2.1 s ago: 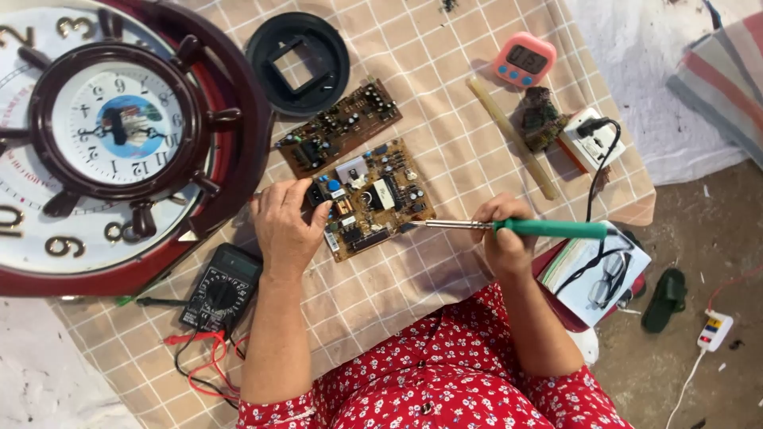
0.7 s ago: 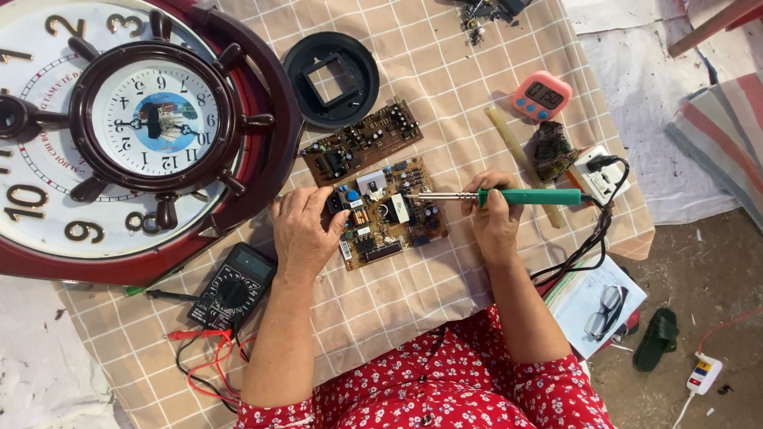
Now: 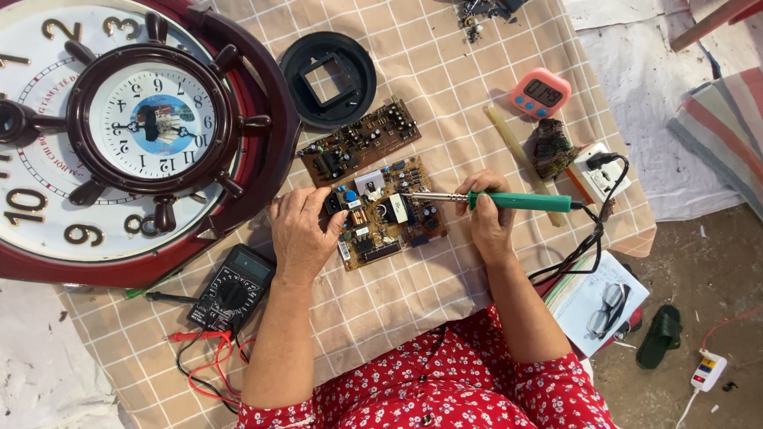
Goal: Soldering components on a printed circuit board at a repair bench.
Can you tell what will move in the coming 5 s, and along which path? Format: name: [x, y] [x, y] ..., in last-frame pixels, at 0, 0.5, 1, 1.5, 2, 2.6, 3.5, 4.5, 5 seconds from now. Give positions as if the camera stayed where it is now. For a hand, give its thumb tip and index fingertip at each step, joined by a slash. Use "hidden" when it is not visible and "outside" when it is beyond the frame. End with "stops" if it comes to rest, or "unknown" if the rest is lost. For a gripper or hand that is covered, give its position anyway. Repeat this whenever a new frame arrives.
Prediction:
right hand: [485, 195]/[477, 191] [483, 199]/[475, 193] [494, 191]/[485, 190] [491, 193]/[482, 190] [488, 193]/[478, 188] [488, 193]/[478, 188] [488, 192]/[478, 187] [490, 208]/[481, 206] [477, 215]/[468, 212]

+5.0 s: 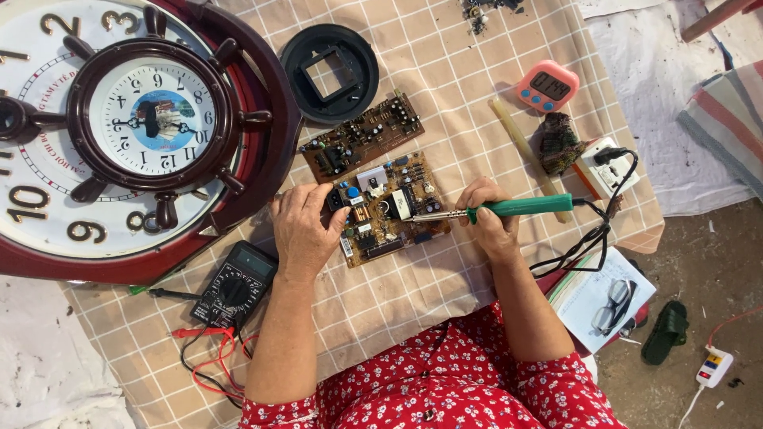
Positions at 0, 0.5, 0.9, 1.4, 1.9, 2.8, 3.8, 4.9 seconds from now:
right hand: [482, 211]/[473, 209] [485, 204]/[474, 200] [486, 200]/[474, 197] [485, 198]/[473, 194] stops

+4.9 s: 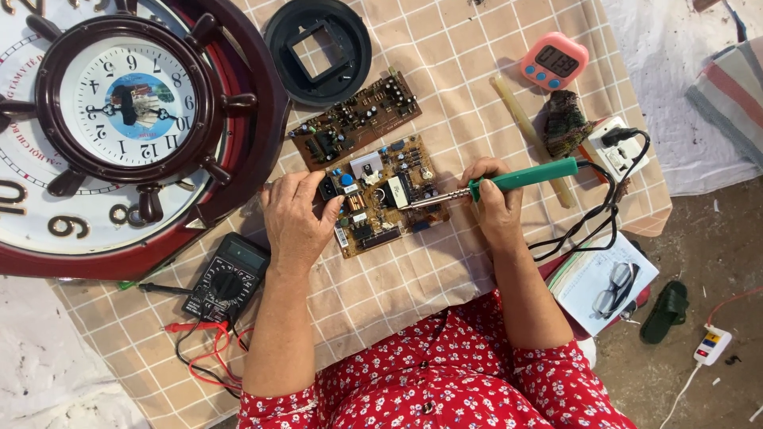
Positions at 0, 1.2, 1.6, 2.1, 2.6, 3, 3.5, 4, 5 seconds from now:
green-handled soldering iron: [492, 185] [493, 184] [493, 184] [492, 184] [493, 183] [492, 183] [493, 183] [492, 185] [540, 188]
right hand: [485, 181]/[471, 178] [487, 181]/[474, 175] [486, 180]/[473, 175] [487, 180]/[473, 176] [485, 180]/[473, 176] [487, 180]/[473, 175] [486, 181]/[472, 176] [486, 179]/[473, 176] [541, 180]/[526, 179]

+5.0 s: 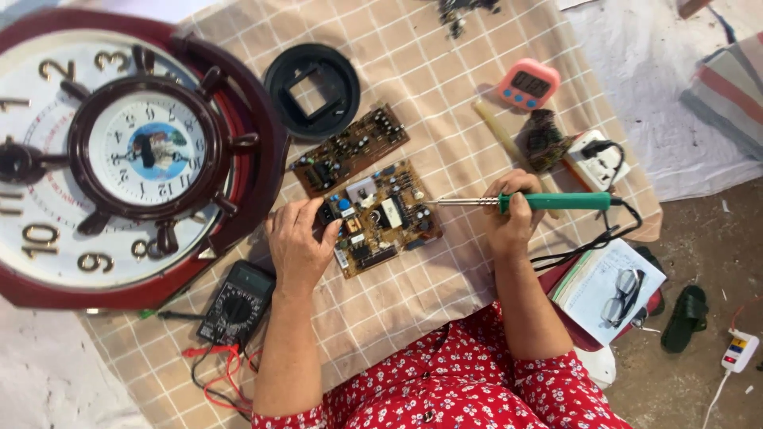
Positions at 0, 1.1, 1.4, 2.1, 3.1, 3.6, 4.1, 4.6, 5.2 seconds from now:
green-handled soldering iron: [522, 201] [515, 198] [511, 203] [499, 205] [486, 180] [487, 176] [489, 181] [492, 180] [487, 176]
left hand: [341, 220]/[321, 200] [342, 221]/[320, 203] [340, 223]/[316, 206] [324, 223]/[303, 210] [326, 219]/[305, 201] stops
right hand: [522, 194]/[509, 195] [500, 188]/[487, 191] [502, 195]/[485, 193] [487, 197]/[475, 199] [478, 170]/[467, 170] [481, 166]/[464, 167] [477, 176]/[463, 177] [481, 173]/[470, 168] [476, 168]/[465, 166]

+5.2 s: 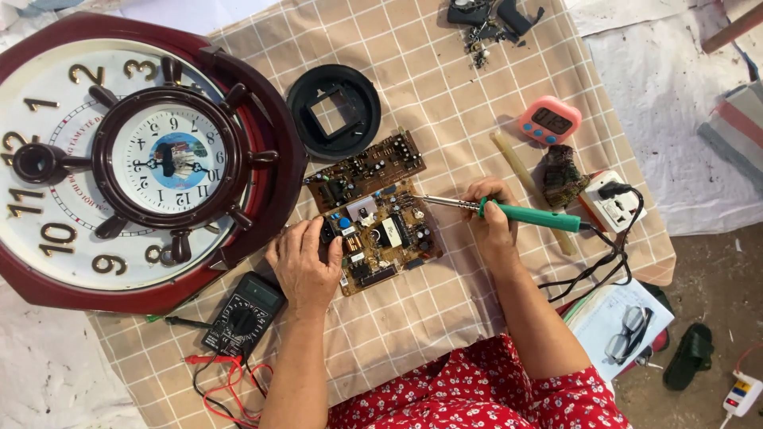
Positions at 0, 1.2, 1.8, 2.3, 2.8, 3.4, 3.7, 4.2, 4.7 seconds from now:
green-handled soldering iron: [501, 211] [502, 215] [493, 222] [494, 220] [497, 216] [505, 217] [506, 217] [516, 216] [553, 254]
left hand: [339, 239]/[322, 219] [338, 238]/[320, 220] [339, 239]/[321, 219] [338, 239]/[320, 219] [338, 237]/[320, 219] [339, 238]/[321, 219] [356, 269]/[337, 253] [515, 295]/[516, 288] [542, 329]/[553, 310]
right hand: [490, 202]/[479, 197] [491, 210]/[483, 202] [479, 218]/[472, 209] [480, 213]/[473, 207] [485, 208]/[477, 203] [494, 207]/[484, 204] [496, 206]/[485, 199] [502, 210]/[494, 201] [556, 262]/[550, 235]

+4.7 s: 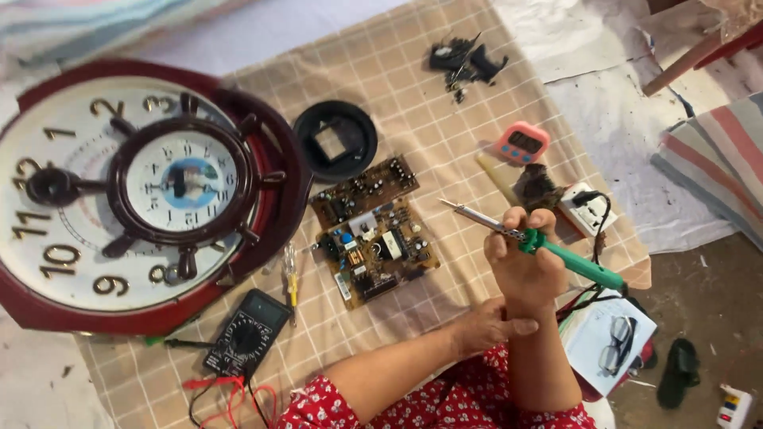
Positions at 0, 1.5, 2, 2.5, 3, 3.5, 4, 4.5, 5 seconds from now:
green-handled soldering iron: [536, 243] [481, 242] [485, 240] [511, 271] [508, 273] [503, 265] [516, 262] [509, 265] [491, 300]
left hand: [535, 324]/[543, 310] [517, 416]/[506, 400] [425, 336]/[435, 338] [377, 307]/[334, 269] [376, 302]/[339, 268] [377, 301]/[345, 270] stops
right hand: [540, 250]/[532, 227] [465, 241]/[466, 231] [472, 239]/[473, 225] [516, 265]/[509, 253] [508, 269]/[503, 262] [504, 260]/[499, 256] [512, 259]/[513, 254] [507, 266]/[505, 258] [479, 302]/[477, 296]

